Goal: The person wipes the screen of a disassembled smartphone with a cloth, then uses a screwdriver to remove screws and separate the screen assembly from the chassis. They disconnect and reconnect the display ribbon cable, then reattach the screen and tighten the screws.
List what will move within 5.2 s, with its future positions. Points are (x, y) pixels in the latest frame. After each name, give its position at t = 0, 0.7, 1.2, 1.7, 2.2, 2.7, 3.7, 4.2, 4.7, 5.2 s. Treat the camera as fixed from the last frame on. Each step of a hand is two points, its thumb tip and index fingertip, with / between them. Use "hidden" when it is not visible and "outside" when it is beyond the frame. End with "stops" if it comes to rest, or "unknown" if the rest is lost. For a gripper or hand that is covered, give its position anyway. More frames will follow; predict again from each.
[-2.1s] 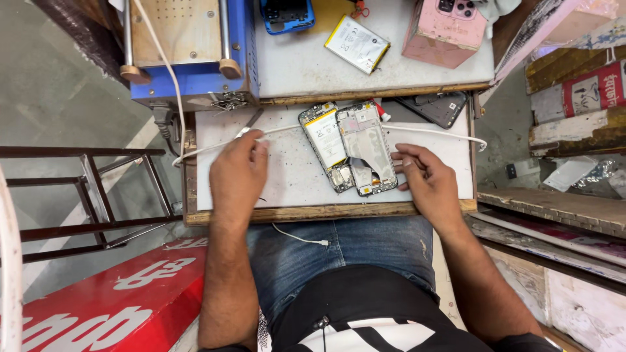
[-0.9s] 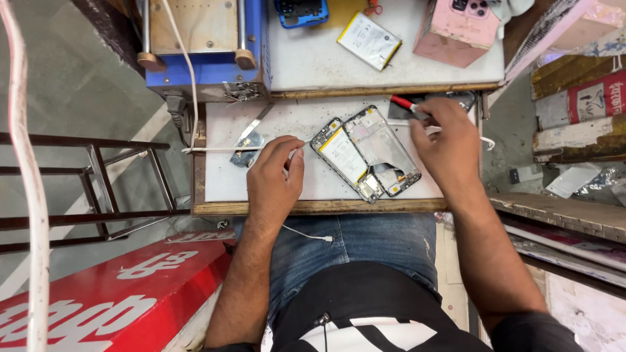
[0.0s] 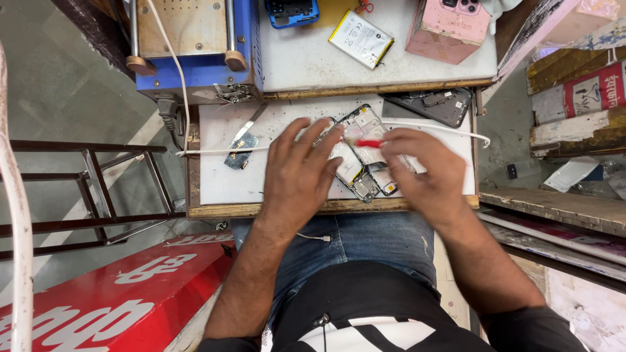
red-handled screwdriver: (370, 144) (290, 134) (296, 135) (304, 136) (297, 129) (295, 129) (292, 132) (259, 144) (222, 164) (231, 167)
phone chassis with battery: (350, 164) (340, 153) (340, 155) (340, 155) (340, 154) (339, 154) (328, 137) (335, 149) (342, 161) (342, 161)
left hand: (334, 158)/(334, 134) (301, 136)/(280, 108) (313, 144)/(308, 122) (309, 140)/(300, 120) (309, 135)/(296, 122) (306, 133)/(294, 115) (300, 130)/(289, 111) (266, 137)/(244, 126) (231, 158)/(207, 154) (240, 161)/(219, 156)
right hand: (387, 154)/(388, 146) (313, 206)/(310, 178) (312, 206)/(311, 179) (313, 207)/(310, 179) (313, 207)/(309, 179) (313, 205)/(309, 179) (319, 167)/(314, 146) (304, 140)/(307, 135) (285, 110)/(291, 104) (325, 115)/(332, 110)

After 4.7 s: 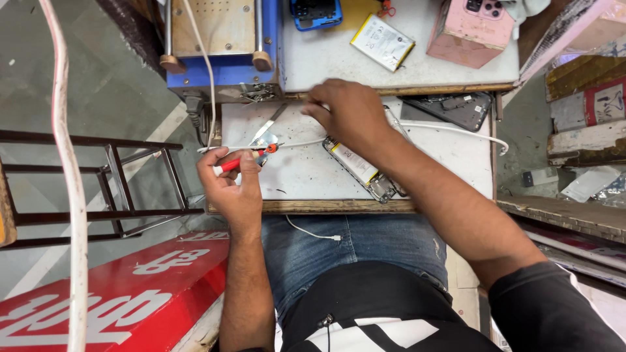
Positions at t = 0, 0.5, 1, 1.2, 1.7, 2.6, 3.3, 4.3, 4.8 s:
red-handled screwdriver: (243, 160) (251, 163) (257, 155) (263, 157) stops
phone chassis with battery: (358, 165) (358, 165) (358, 165) (358, 165) (344, 140) (347, 144) (362, 160) (358, 165) (356, 163)
phone screen assembly with ribbon cable: (395, 127) (395, 127) (395, 127) (395, 127) (395, 127) (406, 138) (402, 138) (394, 128) (394, 134)
left hand: (249, 155)/(226, 151) (257, 159)/(237, 153) (246, 154)/(234, 150) (251, 157)/(238, 149) (387, 177)/(386, 159) (390, 182)/(393, 163) (343, 151)/(347, 137) (325, 146)/(330, 141) (327, 151)/(332, 143)
right hand: (303, 110)/(309, 105) (342, 117)/(349, 111) (419, 135)/(418, 122) (440, 165)/(437, 154) (445, 183)/(446, 164) (432, 186)/(439, 163) (416, 169)/(419, 150) (417, 159)/(417, 140) (414, 157)/(412, 141)

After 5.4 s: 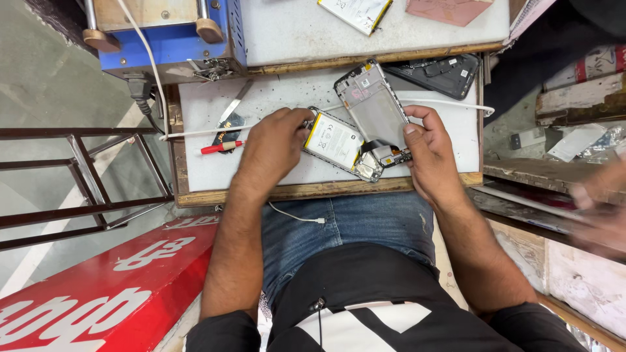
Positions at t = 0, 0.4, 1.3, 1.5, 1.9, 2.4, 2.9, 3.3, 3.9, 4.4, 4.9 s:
phone chassis with battery: (336, 143) (338, 140) (337, 134) stops
phone screen assembly with ribbon cable: (373, 111) (373, 110) (371, 112) (372, 112) (371, 109) (388, 111) (406, 105) (422, 113) (413, 144) (413, 144) (409, 152)
small circuit board: hidden hidden hidden (306, 133) (348, 153) (343, 149) (312, 138) (314, 147) (352, 159) stops
left hand: (306, 131)/(309, 116) (303, 127)/(309, 118) (296, 127)/(295, 112) (310, 145)/(310, 123) (343, 159)/(355, 143) (344, 159)/(354, 140) (312, 148)/(312, 127) (313, 158)/(319, 133) (355, 172)/(355, 149) stops
right hand: (407, 127)/(401, 113) (405, 126)/(400, 112) (391, 133)/(396, 111) (394, 131)/(395, 112) (400, 135)/(393, 112) (398, 152)/(400, 111) (421, 130)/(421, 86) (397, 158)/(440, 90) (379, 182)/(413, 119) (380, 184)/(411, 118) (374, 188)/(409, 124)

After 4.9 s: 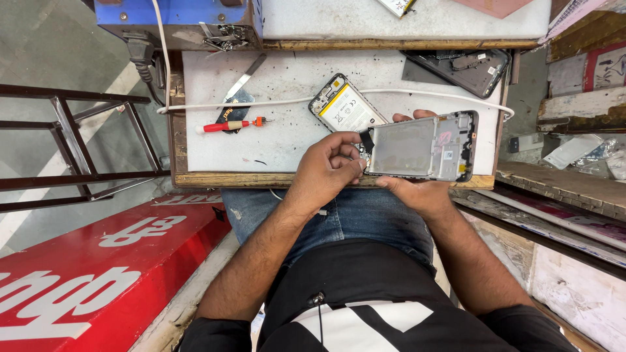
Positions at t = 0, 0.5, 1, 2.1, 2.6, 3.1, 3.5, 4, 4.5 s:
phone screen assembly with ribbon cable: (421, 148) (415, 158) (412, 161) (425, 164) (426, 139) (433, 127) stops
small circuit board: (361, 153) (357, 148) (359, 154) (364, 154) (364, 154) (358, 156) (338, 171) hidden hidden
left hand: (363, 163)/(362, 142) (363, 160)/(359, 142) (356, 161)/(357, 140) (363, 166)/(357, 152) (365, 161)/(364, 148) (358, 162)/(358, 134) (326, 159)/(320, 140) (343, 182)/(345, 174) (308, 212)/(308, 199)
right hand: (379, 182)/(423, 118) (373, 186)/(414, 124) (369, 183)/(416, 129) (382, 191)/(423, 132) (381, 166)/(426, 107) (398, 161)/(431, 104) (397, 160)/(427, 108) (399, 161)/(435, 106) (395, 157)/(415, 112)

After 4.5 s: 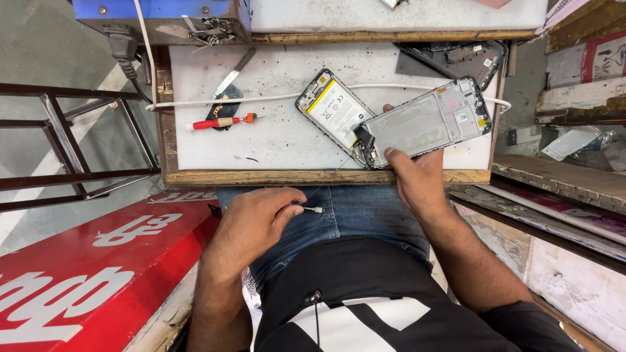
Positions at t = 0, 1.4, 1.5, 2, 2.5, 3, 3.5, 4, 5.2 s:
phone screen assembly with ribbon cable: (426, 122) (432, 133) (431, 136) (430, 139) (437, 128) (438, 125) (437, 119) (431, 113) (426, 110)
small circuit board: hidden (364, 154) (363, 153) (360, 156) (373, 157) (376, 156) (379, 157) (387, 159) (385, 156)
left hand: (303, 210)/(303, 196) (359, 167)/(359, 139) (361, 170)/(361, 140) (363, 170)/(358, 144) (371, 168)/(364, 140) (375, 167)/(367, 142) (381, 170)/(367, 145) (385, 169)/(374, 145) (391, 174)/(375, 143)
right hand: (391, 152)/(410, 106) (394, 162)/(435, 109) (391, 161)/(423, 109) (390, 163)/(443, 110) (388, 158)/(402, 135) (390, 159)/(402, 136) (393, 158)/(406, 129) stops

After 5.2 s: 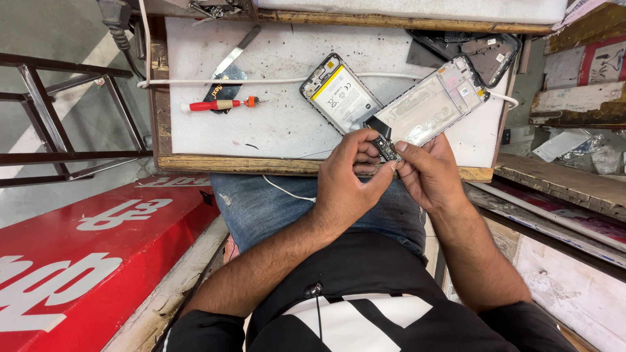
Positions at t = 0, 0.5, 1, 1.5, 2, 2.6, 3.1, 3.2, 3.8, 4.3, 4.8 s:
right hand: (402, 142)/(403, 120) (401, 147)/(403, 119) (398, 146)/(412, 111) (399, 147)/(412, 112) (397, 149)/(413, 113) (402, 145)/(413, 107) (402, 145)/(414, 105) stops

